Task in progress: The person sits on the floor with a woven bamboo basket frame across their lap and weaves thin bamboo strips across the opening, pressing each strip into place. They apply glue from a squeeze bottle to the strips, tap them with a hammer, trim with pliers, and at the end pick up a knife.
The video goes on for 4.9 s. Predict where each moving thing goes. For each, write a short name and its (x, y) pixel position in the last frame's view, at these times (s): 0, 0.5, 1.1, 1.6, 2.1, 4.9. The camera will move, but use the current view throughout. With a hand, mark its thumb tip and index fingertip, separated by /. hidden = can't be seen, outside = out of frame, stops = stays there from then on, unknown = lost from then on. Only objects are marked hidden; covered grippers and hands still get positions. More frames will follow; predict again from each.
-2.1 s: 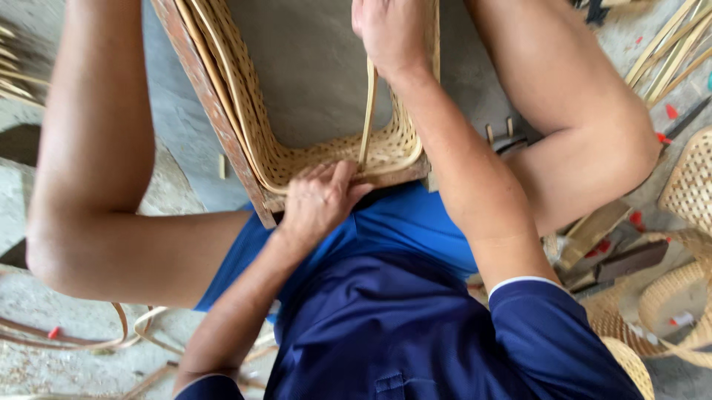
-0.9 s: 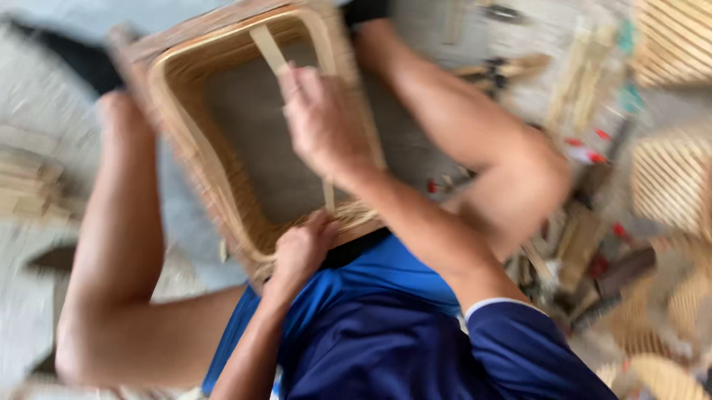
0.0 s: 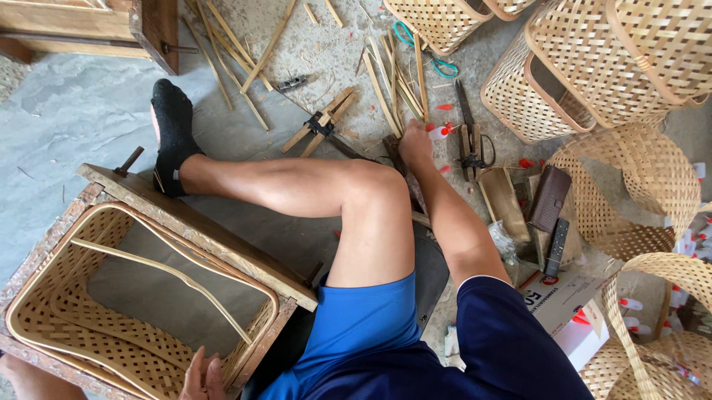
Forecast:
woven basket in wooden frame: (150, 298) (150, 298) (150, 298) (150, 298) (150, 298) (124, 288)
narrow bamboo strip: hidden hidden (149, 155) hidden hidden (151, 293)
left hand: (213, 357)/(195, 351) outside (192, 358)/(148, 344) (257, 354)/(235, 346) (254, 353)/(235, 337) outside
right hand: (407, 128)/(409, 120) (395, 71)/(380, 76) (95, 79)/(92, 76) unknown

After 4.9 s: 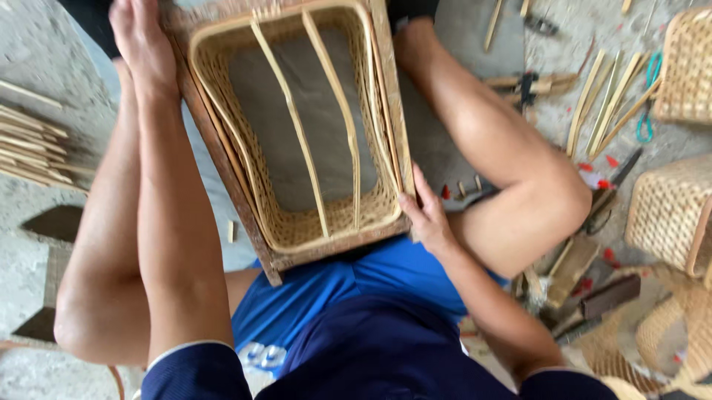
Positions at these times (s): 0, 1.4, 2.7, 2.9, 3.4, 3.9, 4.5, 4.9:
woven basket in wooden frame: (295, 128) (303, 166) (317, 168) (312, 178) (293, 174) (268, 143) (289, 135) (288, 128)
heavy wooden beating stick: hidden hidden (571, 321) (498, 286) (459, 291) (357, 314) (343, 289) (312, 0)
left hand: outside (223, 169)/(233, 154) (257, 164)/(216, 141) (258, 164)/(225, 144) (263, 162)/(228, 139) (269, 153)/(204, 122) (256, 128)/(193, 93) (254, 128)/(189, 92)
right hand: (400, 195)/(411, 161) (540, 198)/(536, 189) (490, 284)/(529, 259) (423, 256)/(436, 239) (389, 268)/(406, 249) (312, 302)/(294, 281) (326, 273)/(304, 258) (219, 74)/(193, 25)

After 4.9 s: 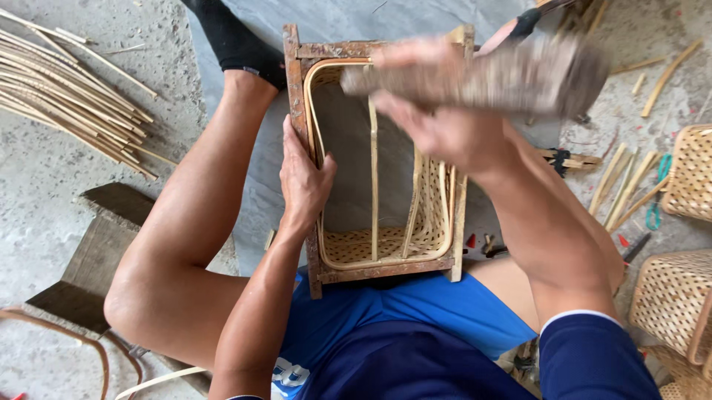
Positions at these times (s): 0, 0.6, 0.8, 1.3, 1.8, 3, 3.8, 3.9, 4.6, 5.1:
woven basket in wooden frame: (380, 164) (380, 169) (375, 169) (365, 171) (361, 165) (357, 175) (388, 193) (388, 195) (387, 200) (386, 207)
heavy wooden beating stick: (478, 80) (305, 23) (336, 19) (411, 26) hidden hidden hidden hidden hidden hidden
glue bottle with red nozzle: (609, 263) (609, 263) (609, 263) (609, 263) hidden (671, 287) (411, 271) (410, 271) (413, 269) (432, 273)
left hand: (328, 156)/(283, 115) (327, 160)/(282, 119) (326, 162)/(282, 121) (322, 166)/(280, 122) (307, 159)/(291, 132) (295, 166)/(303, 153) (337, 184)/(318, 185) (337, 183)/(322, 186) (338, 182)/(326, 187) (332, 187)/(322, 189)
right hand: (372, 115)/(375, 77) (291, 73)/(305, 36) (330, 67)/(345, 35) (399, 54)/(419, 37) unknown

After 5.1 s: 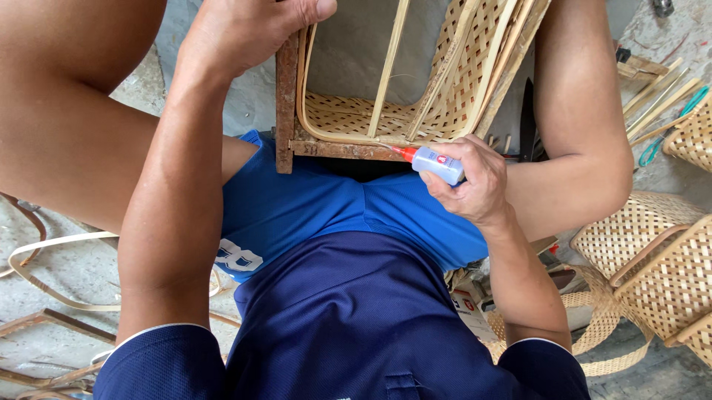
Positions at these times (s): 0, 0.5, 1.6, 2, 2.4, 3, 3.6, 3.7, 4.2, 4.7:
woven basket in wooden frame: (395, 61) (392, 69) (382, 72) outside outside outside (390, 6) (385, 4) outside outside
glue bottle with red nozzle: (435, 164) (466, 174) (533, 190) outside outside outside outside outside outside outside
small bamboo piece: (216, 89) (216, 89) (216, 89) (216, 89) (216, 89) (216, 89) (216, 89) (216, 89) (216, 89) (172, 33)
left hand: (322, 5)/(305, 8) (325, 8)/(302, 12) (311, 21)/(285, 13) outside outside outside (327, 6)/outside (325, 8)/outside outside outside
right hand: (421, 169)/(439, 149) (438, 179)/(460, 158) (481, 190)/(503, 173) outside outside outside outside outside outside (227, 15)/(222, 1)

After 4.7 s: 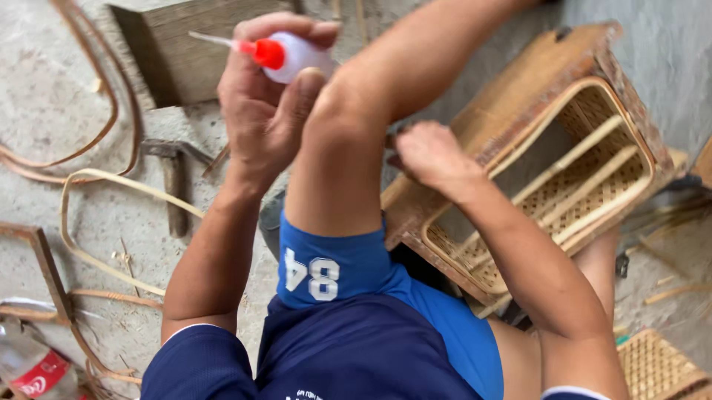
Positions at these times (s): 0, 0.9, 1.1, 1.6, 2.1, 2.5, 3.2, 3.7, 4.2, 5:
glue bottle with red nozzle: (291, 58) (285, 60) (284, 61) (278, 60) (288, 70) (276, 66) (277, 73) stops
small bamboo piece: (366, 149) (414, 53) outside outside (283, 8) (289, 11) (288, 6) (295, 6) (287, 12) (291, 17)
left hand: (319, 77)/(304, 38) (298, 55)/(284, 34) (300, 59)/(280, 27) (301, 67)/(276, 22) (297, 76)/(276, 29) (297, 74)/(275, 28) (290, 78)/(276, 33) (292, 77)/(270, 32) (289, 76)/(277, 31) (292, 78)/(274, 40)
right hand: (394, 156)/(396, 147) (437, 78)/(433, 68) outside (313, 6)/(319, 5) (307, 8)/(312, 5) (309, 10)/(320, 14) (306, 9)/(318, 17) stops

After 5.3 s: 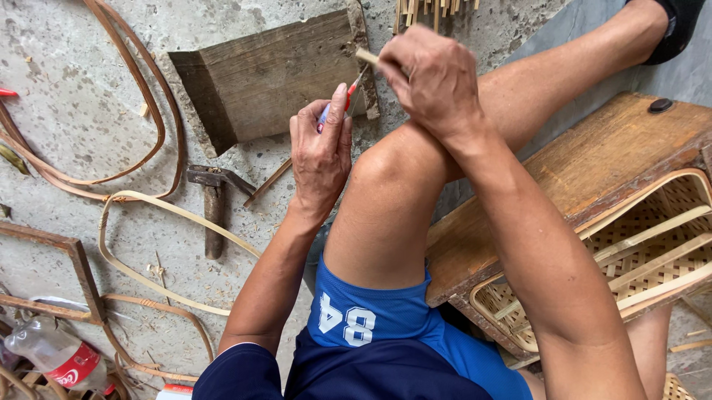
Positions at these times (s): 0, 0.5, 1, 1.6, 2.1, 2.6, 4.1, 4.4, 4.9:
glue bottle with red nozzle: (332, 114) (336, 117) (327, 116) (333, 115) (331, 107) (334, 109) (510, 347) outside (511, 388)
small bamboo piece: (367, 57) (366, 64) (355, 73) (352, 73) (360, 51) (360, 57) outside stops
left hand: (349, 121)/(339, 84) (343, 119)/(340, 87) (346, 122)/(344, 88) (345, 117)/(327, 86) (340, 109)/(335, 76) (342, 113)/(325, 77) (479, 341)/(510, 320) (463, 297)/(485, 277) (482, 296)/(497, 279)
right hand: (377, 59)/(388, 67) (376, 62)/(388, 68) (370, 62)/(381, 65) (370, 59)/(382, 63) (370, 53)/(386, 62) (373, 50)/(383, 58) (489, 348)/(534, 342) outside (515, 378)/(525, 386)

